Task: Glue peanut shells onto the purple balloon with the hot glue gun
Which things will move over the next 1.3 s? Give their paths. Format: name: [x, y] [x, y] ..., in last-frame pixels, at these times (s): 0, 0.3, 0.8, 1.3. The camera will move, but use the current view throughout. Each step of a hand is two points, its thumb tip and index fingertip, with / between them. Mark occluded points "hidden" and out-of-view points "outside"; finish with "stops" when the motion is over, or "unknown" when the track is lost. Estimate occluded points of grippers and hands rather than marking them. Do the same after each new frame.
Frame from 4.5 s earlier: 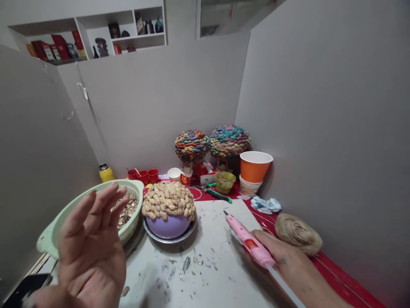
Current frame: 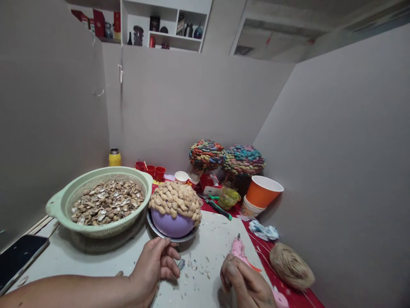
left hand: [171, 235]/[175, 245] [172, 237]/[175, 246] [184, 261]/[185, 273] [163, 226]/[166, 214]
right hand: [227, 263]/[227, 286] [223, 257]/[228, 277] [226, 251]/[226, 260] [241, 243]/[236, 237]

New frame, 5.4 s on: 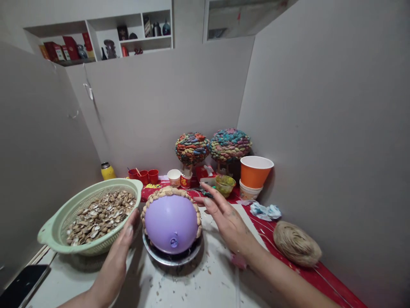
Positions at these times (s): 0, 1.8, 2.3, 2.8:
purple balloon covered with shells: [171, 221] [176, 220] [171, 226] [167, 230]
right hand: [206, 198]/[202, 183] [205, 201]/[202, 181] [199, 217]/[195, 190] [213, 230]/[192, 212]

